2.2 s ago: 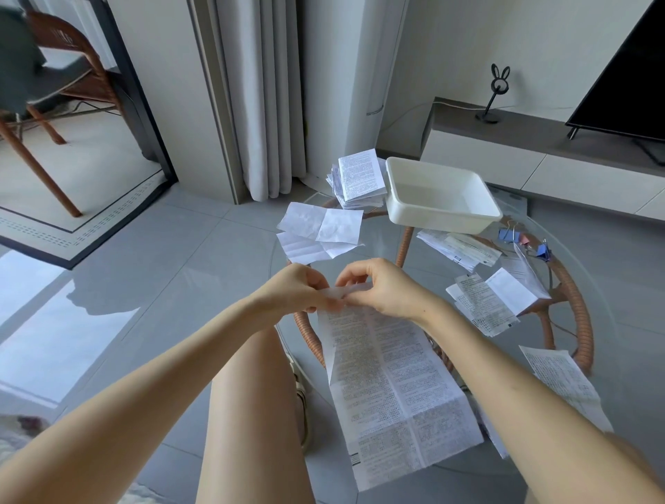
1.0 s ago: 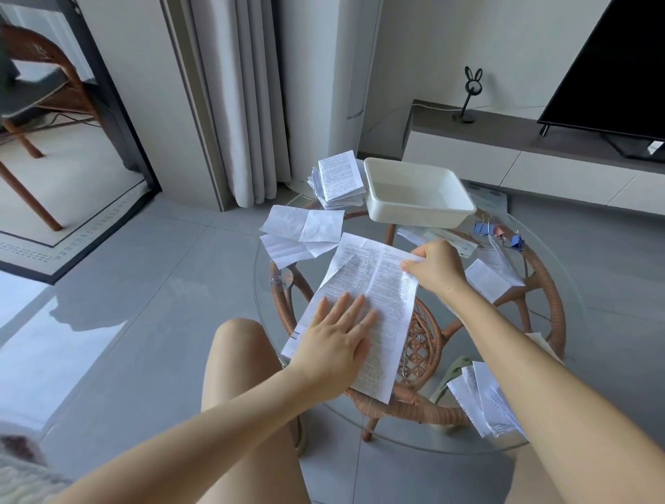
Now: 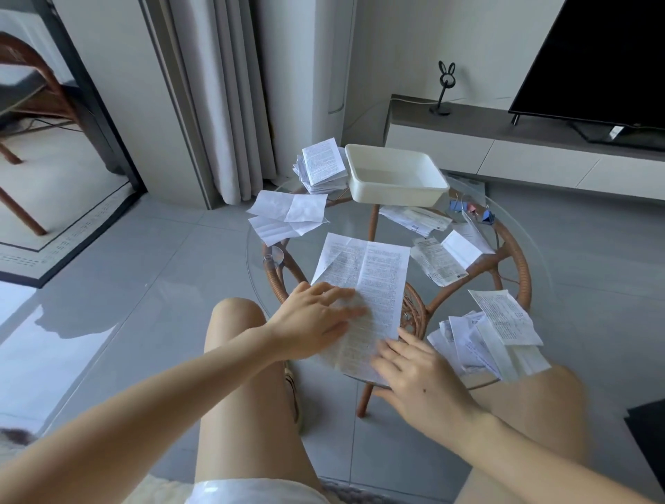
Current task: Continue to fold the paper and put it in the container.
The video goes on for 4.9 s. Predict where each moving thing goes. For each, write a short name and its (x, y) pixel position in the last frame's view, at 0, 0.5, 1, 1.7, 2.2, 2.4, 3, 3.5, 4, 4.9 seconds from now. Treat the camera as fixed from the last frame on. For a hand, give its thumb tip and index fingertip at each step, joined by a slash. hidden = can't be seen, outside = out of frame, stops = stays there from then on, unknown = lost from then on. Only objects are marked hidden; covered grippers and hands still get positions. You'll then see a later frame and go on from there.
large printed leaflet: (364, 291) (380, 311) (377, 312) (380, 315) (378, 293) (379, 299) (367, 315) (378, 327) (350, 306) (360, 321)
left hand: (349, 321)/(364, 308) (317, 323)/(320, 330) (335, 298)/(317, 328) (326, 314)/(355, 288) (367, 326)/(372, 298) (370, 323)/(374, 294) (326, 310)/(340, 300) (351, 379)/(364, 363) (336, 292)/(335, 299) (331, 322)/(322, 335)
right hand: (380, 409)/(379, 369) (426, 312)/(443, 331) (412, 295)/(416, 298) (410, 292)/(414, 296) (375, 320)/(373, 301) (379, 334)/(368, 309) (359, 396)/(365, 354) (398, 362)/(386, 371) (363, 377)/(361, 298) (369, 321)/(372, 316)

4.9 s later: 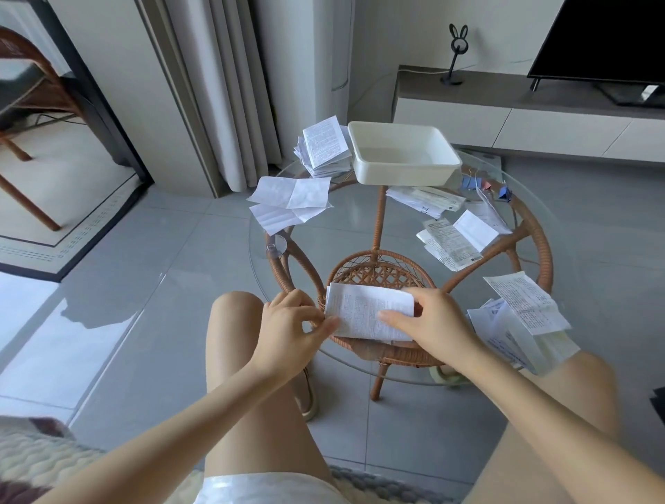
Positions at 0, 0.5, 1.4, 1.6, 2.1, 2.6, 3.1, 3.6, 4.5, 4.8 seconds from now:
large printed leaflet: (368, 312) (362, 311) (366, 311) (359, 309) (360, 313) (362, 312) (352, 239) (358, 218) (369, 216) (369, 216)
small leaflet with bold heading: (291, 192) (291, 192) (291, 192) (291, 192) (291, 192) (291, 192) (291, 192) (295, 189) (354, 262) (345, 277)
left hand: (337, 314)/(329, 327) (334, 313)/(329, 303) (331, 313)/(342, 310) (332, 317)/(343, 313) (313, 326)/(345, 305) (320, 310)/(346, 312) (307, 234)/(297, 209) (295, 208)/(294, 200) (319, 271)/(338, 266) (324, 285)/(320, 299)
right hand: (377, 311)/(381, 306) (374, 302)/(401, 315) (376, 295)/(402, 306) (372, 308)/(383, 274) (382, 324)/(378, 307) (398, 334)/(380, 293) (383, 244)/(376, 218) (377, 231)/(388, 213) (384, 276)/(366, 243) (358, 292)/(375, 310)

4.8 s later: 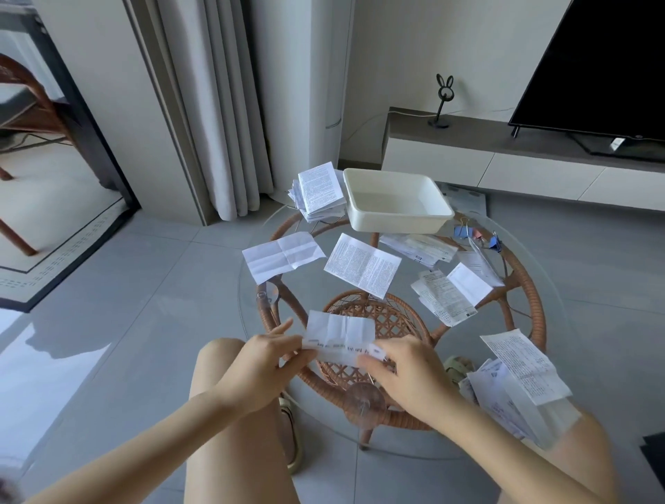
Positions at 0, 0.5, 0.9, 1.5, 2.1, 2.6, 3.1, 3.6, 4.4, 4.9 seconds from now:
small leaflet with bold heading: (340, 336) (336, 334) (341, 336) (341, 385) (358, 416) (362, 379) (379, 347) (378, 352) (399, 386) (399, 386)
small creased white leaflet: (283, 256) (283, 256) (283, 256) (283, 256) (283, 256) (283, 256) (283, 248) (327, 273) (377, 317) (386, 346)
left hand: (318, 346)/(313, 356) (308, 343)/(306, 330) (315, 349)/(330, 350) (310, 428)/(325, 383) (350, 385)/(342, 396) (337, 339)/(314, 362) (289, 264)/(291, 262) (311, 264)/(317, 268) (350, 308)/(354, 303) (377, 302)/(373, 320)
right hand: (354, 352)/(370, 370) (354, 326)/(369, 344) (351, 338)/(362, 308) (350, 465)/(358, 412) (359, 403)/(372, 414) (384, 338)/(404, 371) (404, 307)/(410, 316) (397, 311)/(411, 304) (390, 322)/(392, 311) (409, 321)/(401, 325)

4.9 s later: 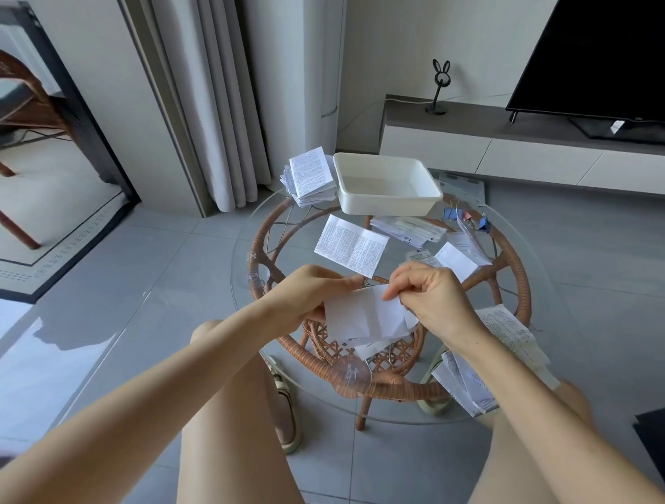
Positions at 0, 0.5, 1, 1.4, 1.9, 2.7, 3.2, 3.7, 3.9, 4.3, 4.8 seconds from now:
small leaflet with bold heading: (376, 346) (376, 346) (376, 346) (376, 346) (376, 346) (376, 346) (379, 342) (381, 339) (370, 334) (347, 275) (320, 253)
small creased white leaflet: (365, 315) (369, 313) (365, 325) (369, 320) (367, 324) (388, 361) (377, 328) (375, 331) (366, 328) (342, 264) (317, 245)
left hand: (361, 277)/(358, 296) (368, 287)/(361, 292) (372, 295)/(363, 296) (359, 298)/(347, 309) (365, 293)/(351, 311) (350, 333)/(353, 357) (368, 308)/(353, 297) (359, 320)/(357, 302) (365, 308)/(361, 306) (325, 246)/(325, 266) (301, 249)/(305, 248)
right hand: (393, 296)/(383, 298) (399, 287)/(383, 282) (369, 296)/(364, 301) (368, 294)/(370, 299) (361, 298)/(370, 303) (397, 335)/(391, 335) (371, 297)/(380, 301) (366, 300)/(378, 289) (369, 300)/(383, 298) (378, 224)/(387, 213) (361, 253)/(366, 258)

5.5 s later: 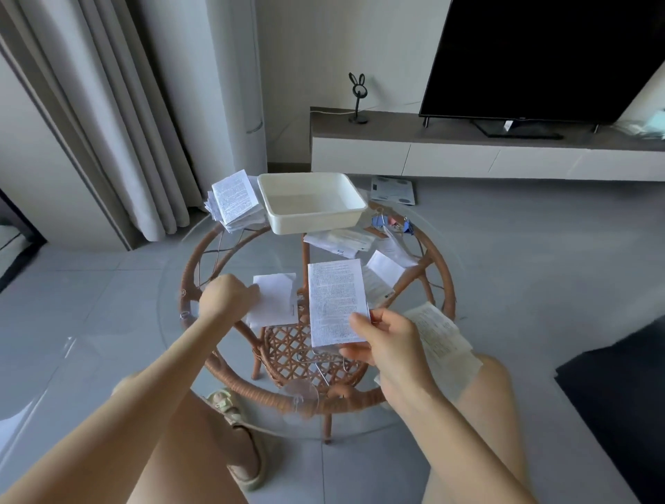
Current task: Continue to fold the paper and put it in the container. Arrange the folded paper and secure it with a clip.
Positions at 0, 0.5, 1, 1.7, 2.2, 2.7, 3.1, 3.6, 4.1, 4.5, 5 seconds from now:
large printed leaflet: (338, 302) (334, 349) stops
white creased receipt: (439, 330) (419, 319) (441, 282) (498, 471) (498, 471) (483, 458) (509, 427) (609, 340) (442, 284) (369, 294) (345, 275)
beige receipt: (459, 372) (463, 365) (467, 358) (547, 352) (557, 383) (539, 385) (544, 377) (556, 355) (420, 322) (360, 276) (336, 300)
left hand: (248, 286)/(243, 306) (281, 302)/(279, 312) (329, 312)/(321, 299) (540, 328)/(499, 312) (522, 367)/(535, 367) (511, 375)/(518, 371) (517, 363)/(526, 361) (524, 326)/(526, 326) (396, 277)/(405, 284) (344, 262)/(359, 275) (332, 264)/(330, 259)
right hand: (349, 316)/(346, 316) (420, 335)/(433, 335) (488, 302)/(481, 308) (554, 354)/(540, 349) (539, 443)/(534, 447) (488, 480)/(481, 474) (523, 436)/(528, 415) (627, 344)/(625, 357) (466, 286)/(461, 286) (383, 298)/(382, 320) (435, 333)/(443, 312)

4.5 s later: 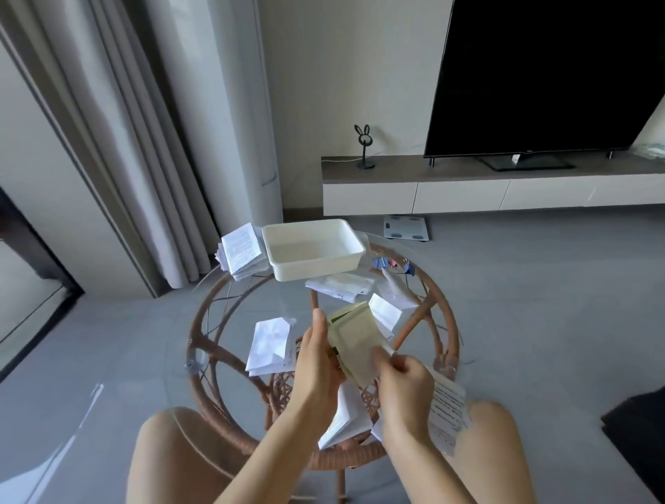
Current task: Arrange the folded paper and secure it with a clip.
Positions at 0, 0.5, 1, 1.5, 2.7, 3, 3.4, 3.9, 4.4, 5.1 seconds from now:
white creased receipt: (359, 341) (337, 321) (312, 283) (314, 285) hidden hidden hidden hidden hidden hidden
beige receipt: (345, 324) (324, 348) (302, 312) (319, 309) hidden hidden hidden hidden hidden hidden
grayish receipt with black logo: (364, 329) (364, 329) (364, 329) (355, 327) (326, 297) (335, 297) (344, 306) hidden hidden hidden
white slip with bold print: (445, 410) (434, 410) (398, 363) (397, 352) (397, 352) (399, 349) (394, 308) (358, 301) stops
loose pile of paper slips: (406, 426) (401, 425) (393, 392) (398, 369) (398, 369) (398, 369) (398, 369) (398, 369) (402, 377) (405, 375)
left hand: (332, 310)/(350, 322) (323, 311)/(323, 306) (304, 277)/(301, 271) (299, 279)/(303, 271) (319, 294)/(317, 279) (328, 293)/(326, 277) (335, 303)/(339, 286) (358, 306)/(352, 297) (347, 301)/(342, 288) (353, 303)/(348, 288)
right hand: (374, 344)/(374, 368) (433, 381)/(443, 357) (396, 359)/(406, 351) (362, 313)/(373, 315) (408, 341)/(417, 315) (401, 371)/(405, 333) (414, 308)/(410, 302) (364, 290)/(369, 280) (413, 373)/(416, 346) (410, 363)/(407, 340)

